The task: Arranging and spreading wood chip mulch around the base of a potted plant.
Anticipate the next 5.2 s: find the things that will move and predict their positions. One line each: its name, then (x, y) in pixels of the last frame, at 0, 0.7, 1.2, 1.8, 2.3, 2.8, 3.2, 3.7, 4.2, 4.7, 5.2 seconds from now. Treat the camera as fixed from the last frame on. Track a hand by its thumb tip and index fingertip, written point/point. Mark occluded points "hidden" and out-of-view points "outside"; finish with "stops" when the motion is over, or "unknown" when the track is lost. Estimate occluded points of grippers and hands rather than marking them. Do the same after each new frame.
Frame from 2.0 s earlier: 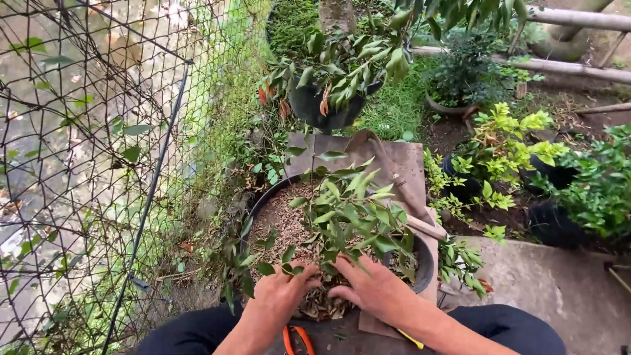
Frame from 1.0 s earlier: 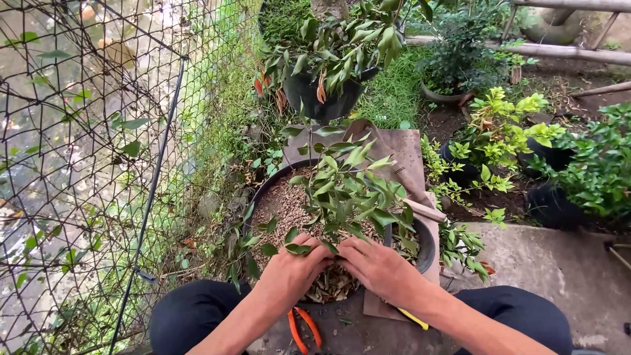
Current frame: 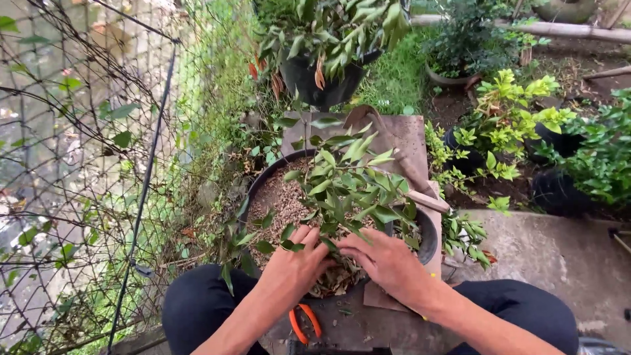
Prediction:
dry leaf and wood chip mulch: (336, 275) (338, 265) (337, 264) (335, 267) (327, 264) (321, 264) stops
left hand: (330, 262)/(318, 252) (325, 257)/(315, 240) (326, 256)/(311, 239) (325, 256)/(312, 247) (330, 257)/(310, 219) (325, 280)/(313, 246) (313, 279)/(309, 242) (318, 280)/(310, 235) (308, 281)/(309, 238) (313, 276)/(289, 248) (309, 264)/(314, 234)
right hand: (346, 253)/(338, 242) (416, 221)/(425, 227) (422, 226)/(414, 223) (350, 249)/(354, 236) (337, 237)/(335, 237) (337, 273)/(333, 239) (337, 275)/(319, 238) (350, 260)/(344, 223) (329, 265)/(325, 237) (335, 255)/(342, 218) (338, 259)/(334, 238)

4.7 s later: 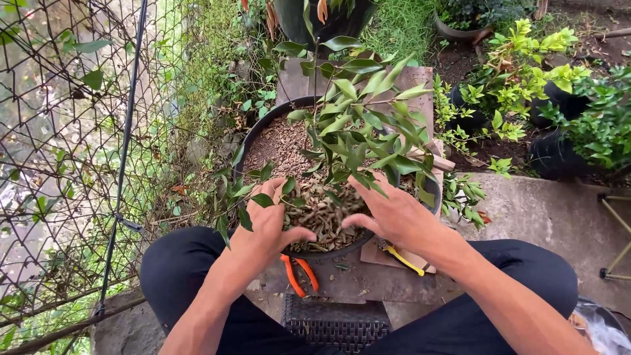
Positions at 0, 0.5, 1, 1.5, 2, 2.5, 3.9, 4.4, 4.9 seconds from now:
dry leaf and wood chip mulch: (321, 219) (322, 221) (325, 224) (321, 223) (322, 226) (329, 229) (336, 224) (336, 224) (344, 219)
left hand: (314, 237)/(289, 208) (311, 225)/(317, 192) (306, 218)/(307, 199) (306, 236)/(308, 198) (300, 219)/(313, 208) (320, 214)/(320, 198) (319, 213)/(315, 209) stops
right hand: (340, 216)/(347, 177) (341, 220)/(338, 198) (341, 211)/(339, 197) (334, 222)/(337, 199) (336, 210)/(337, 192) (340, 212)/(344, 208) (359, 199)/(347, 192) (362, 197)/(356, 196) (406, 185)/(406, 179)

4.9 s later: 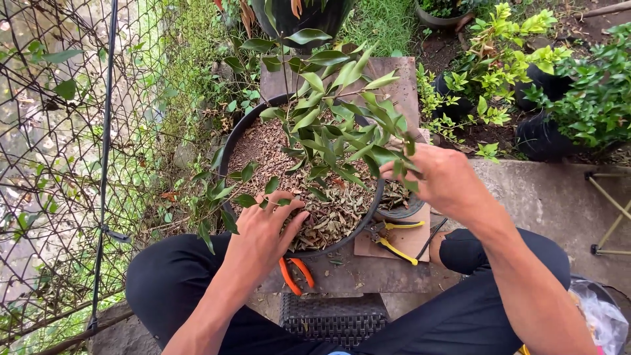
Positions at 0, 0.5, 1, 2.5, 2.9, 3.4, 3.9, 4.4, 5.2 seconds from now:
dry leaf and wood chip mulch: (330, 215) (330, 215) (328, 215) (311, 220) (312, 223) (312, 224) (312, 223) (315, 219) (319, 222)
left hand: (304, 215)/(301, 210) (306, 213)/(304, 207) (324, 229)/(315, 183) (304, 238)/(294, 204) (297, 230)/(300, 194) (290, 221)/(295, 196) (290, 218)/(299, 201) (305, 229)/(301, 190) (306, 215)/(304, 188)
right hand: (391, 177)/(391, 171) (421, 175)/(421, 185) (350, 192)/(324, 174) (320, 243)/(307, 188) (332, 210)/(320, 195) (324, 213)/(325, 196) (330, 209)/(328, 192) (336, 215)/(327, 190) (329, 209)/(327, 194)

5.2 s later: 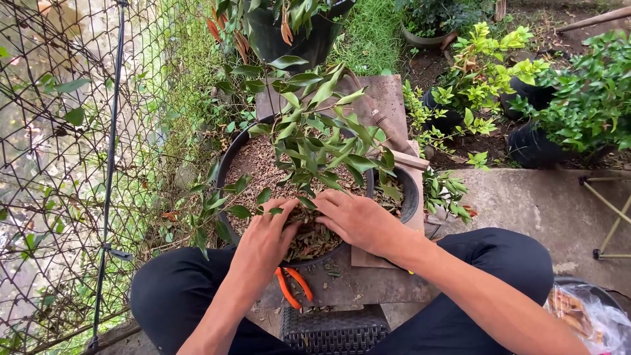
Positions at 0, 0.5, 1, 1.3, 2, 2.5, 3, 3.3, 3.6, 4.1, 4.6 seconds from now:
left hand: (298, 226)/(295, 200) (288, 222)/(277, 223) (268, 215)/(277, 209) (275, 218)/(267, 216) (295, 236)/(285, 208) (290, 252)/(255, 206) (304, 235)/(285, 193) (297, 244)/(282, 198) (309, 250)/(293, 204) (316, 249)/(298, 202) (291, 230)/(283, 207)
right hand: (320, 220)/(317, 206) (332, 213)/(316, 192) (310, 220)/(317, 206) (330, 206)/(335, 182) (317, 214)/(318, 191) (339, 236)/(328, 189) (310, 226)/(312, 187) (320, 234)/(313, 196) (328, 228)/(317, 201) (322, 247)/(314, 199) (318, 231)/(311, 196)

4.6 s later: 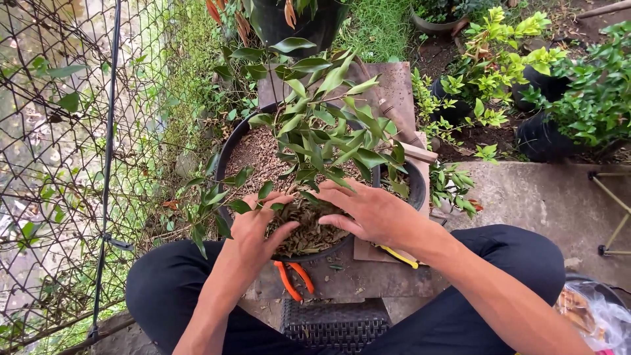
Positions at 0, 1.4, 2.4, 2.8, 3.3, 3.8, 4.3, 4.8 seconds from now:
left hand: (295, 223)/(287, 200) (299, 228)/(301, 195) (306, 249)/(297, 196) (311, 234)/(302, 201) (297, 225)/(297, 208) (296, 222)/(293, 210) (292, 221)/(292, 206) (294, 226)/(298, 220)
right hand: (323, 225)/(317, 189) (324, 217)/(324, 205) (321, 244)/(305, 200) (319, 228)/(326, 204) (320, 219)/(325, 212) (323, 214)/(330, 206) (322, 216)/(326, 211) (362, 193)/(364, 187)

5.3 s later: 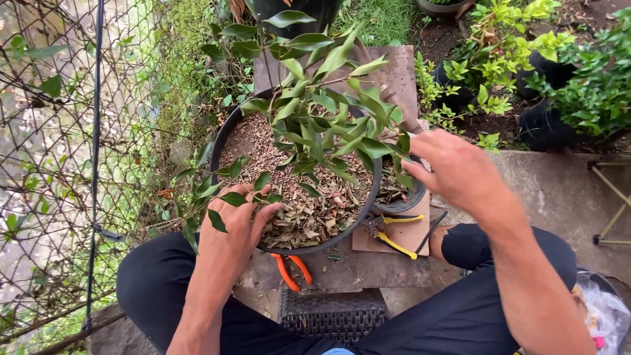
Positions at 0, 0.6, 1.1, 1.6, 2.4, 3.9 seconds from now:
left hand: (273, 208)/(265, 193) (258, 218)/(254, 193) (282, 223)/(270, 222) (295, 231)/(279, 190) (295, 209)/(289, 184) (296, 223)/(294, 181)
right hand: (405, 166)/(405, 153) (333, 191)/(342, 177) (313, 223)/(306, 179) (329, 224)/(319, 197) (316, 207)/(301, 188) (317, 208)/(311, 183)

